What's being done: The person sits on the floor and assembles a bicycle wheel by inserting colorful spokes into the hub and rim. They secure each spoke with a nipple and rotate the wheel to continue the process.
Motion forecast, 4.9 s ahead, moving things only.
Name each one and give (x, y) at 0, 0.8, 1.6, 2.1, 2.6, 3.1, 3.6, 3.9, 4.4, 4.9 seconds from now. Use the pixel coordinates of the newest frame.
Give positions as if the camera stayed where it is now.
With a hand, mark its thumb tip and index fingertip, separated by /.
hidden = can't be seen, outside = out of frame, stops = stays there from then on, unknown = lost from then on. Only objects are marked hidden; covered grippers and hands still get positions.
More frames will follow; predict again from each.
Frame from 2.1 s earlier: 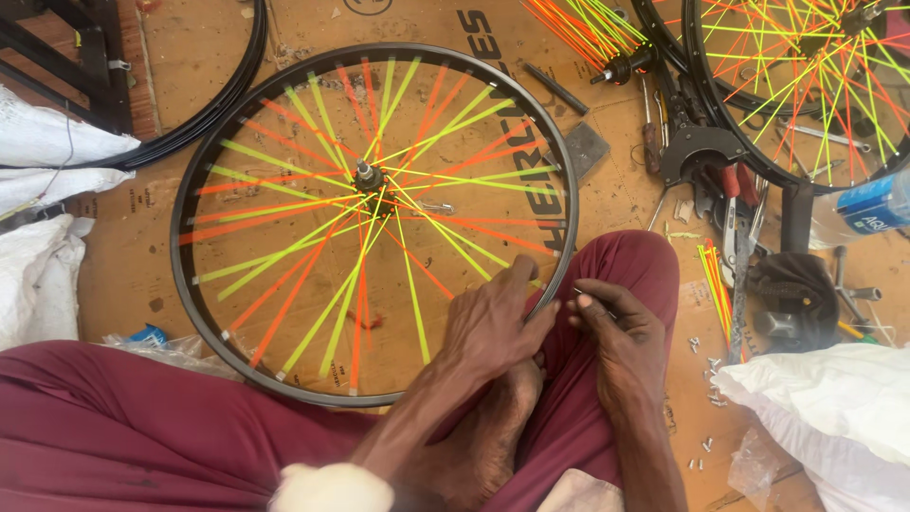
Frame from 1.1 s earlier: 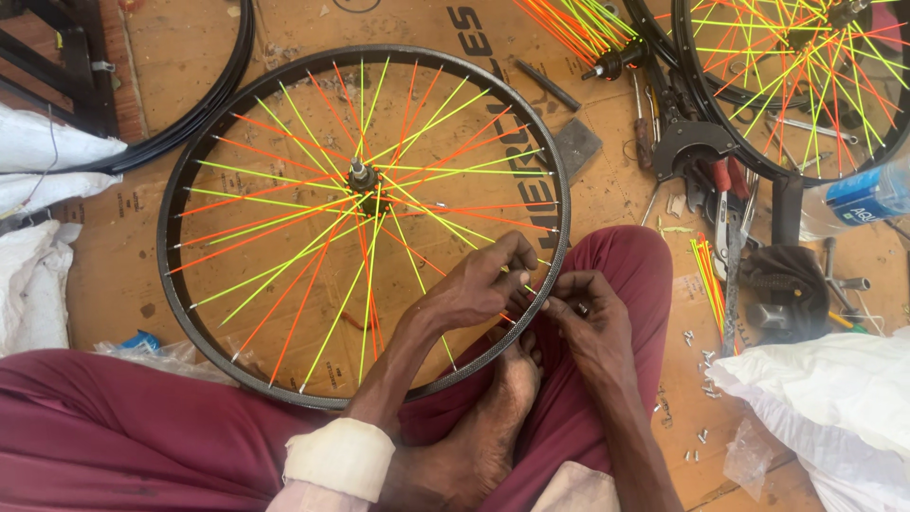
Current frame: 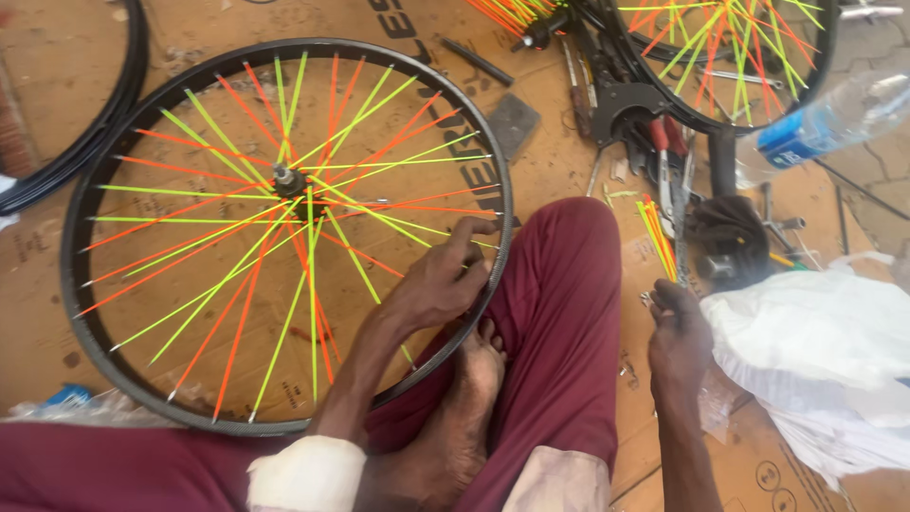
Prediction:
black bicycle wheel with neon spokes: (289, 235) (318, 231) (349, 222) (340, 225) (341, 227) (336, 229) (338, 222) (327, 227) (312, 233) (313, 231)
handful of silver spoke nipples: (648, 299) hidden hidden hidden (549, 285) hidden hidden hidden (545, 287) (540, 289)
neon yellow spoke: hidden hidden (208, 284) (171, 259) (192, 298) (402, 297) (411, 290) (421, 260) (399, 253) (393, 252)
neon orange spoke: hidden hidden hidden hidden (189, 319) (418, 296) (433, 278) (432, 244) (414, 234) (406, 238)
left hand: (486, 263)/(489, 229) (491, 260)/(498, 228) (298, 215)/(293, 199) (282, 216)/(291, 189) (294, 220)/(282, 216) (370, 238)/(372, 255) (403, 249)/(375, 226) (442, 232)/(378, 215) (496, 268)/(497, 255) (489, 273)/(490, 256)
right hand: (667, 308)/(662, 283) (605, 337)/(608, 311) unknown

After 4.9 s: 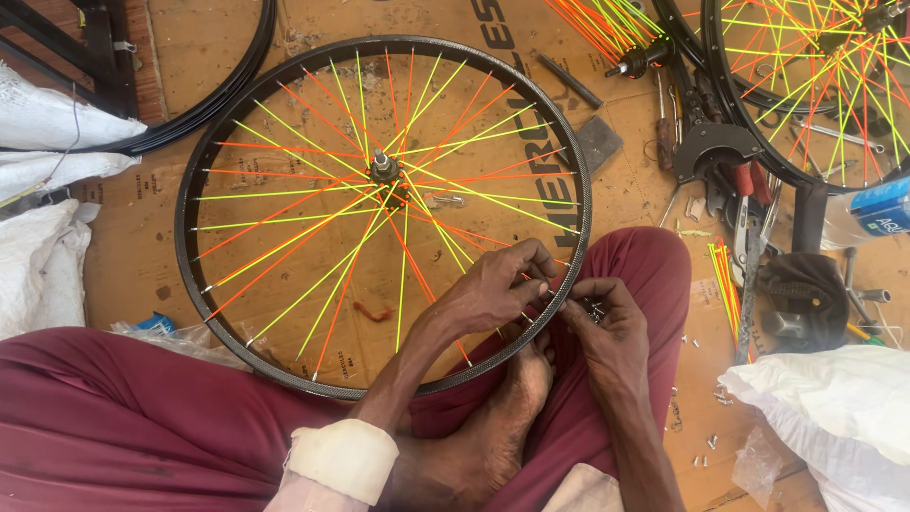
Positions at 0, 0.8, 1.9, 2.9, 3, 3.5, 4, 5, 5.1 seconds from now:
black bicycle wheel with neon spokes: (384, 216) (383, 217) (397, 221) (383, 217) (383, 217) (382, 216) (382, 215) (404, 217) (407, 216)
neon yellow spoke: (455, 250) (457, 251) (452, 238) (476, 228) (475, 227) (474, 226) (478, 228) hidden hidden
left hand: (545, 287)/(548, 270) (560, 282)/(558, 246) (548, 307)/(526, 285) (548, 277)/(543, 264) (547, 278)/(543, 265) (549, 282)/(547, 264) (557, 279)/(559, 251) (564, 276)/(564, 244) (548, 269)/(551, 241)
right hand: (563, 304)/(572, 295) (565, 298)/(559, 293) (589, 279)/(589, 273) (572, 307)/(579, 299) (569, 310)/(578, 303) (565, 307)/(573, 300) (564, 303)/(565, 297) (566, 292)/(565, 287) (569, 293)/(567, 285)

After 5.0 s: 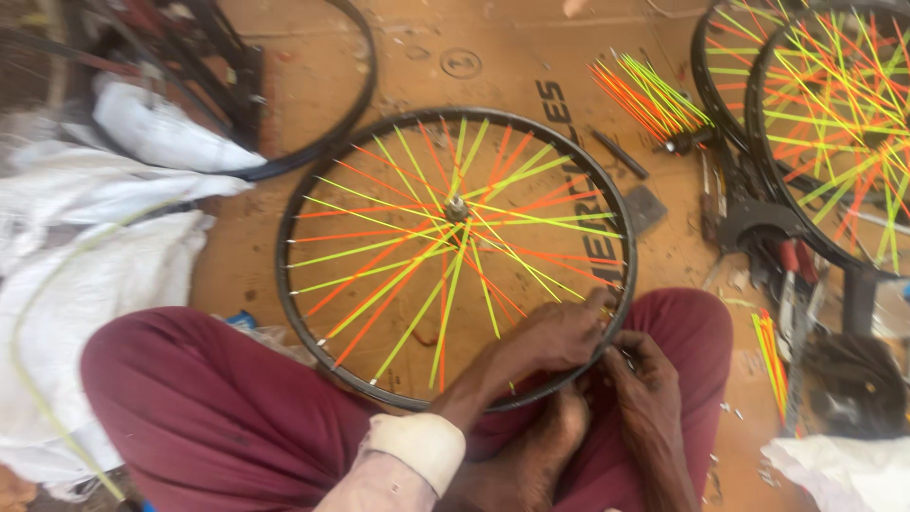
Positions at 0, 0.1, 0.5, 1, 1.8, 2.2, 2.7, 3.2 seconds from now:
black bicycle wheel with neon spokes: (456, 259) (459, 258) (466, 263) (467, 262) (464, 262) (454, 260) (437, 258) (439, 258)
neon orange spoke: hidden hidden hidden (481, 335) (501, 339) (501, 344) (520, 278) (523, 282)
neon yellow spoke: hidden hidden hidden (446, 365) (439, 362) (431, 344) (420, 320) (423, 321)
left hand: (604, 330)/(605, 301) (588, 322)/(592, 296) (434, 258)/(431, 249) (467, 263)/(455, 235) (473, 258)/(471, 268) (486, 268)/(472, 242) (577, 314)/(571, 314) (590, 328)/(594, 315)
right hand: (604, 347)/(604, 342) (608, 348)/(605, 341) (614, 355)/(617, 344) (594, 365)/(587, 372) (637, 308)/(629, 313) (645, 339)/(641, 329) (624, 344)/(622, 329) (610, 352)/(619, 347)

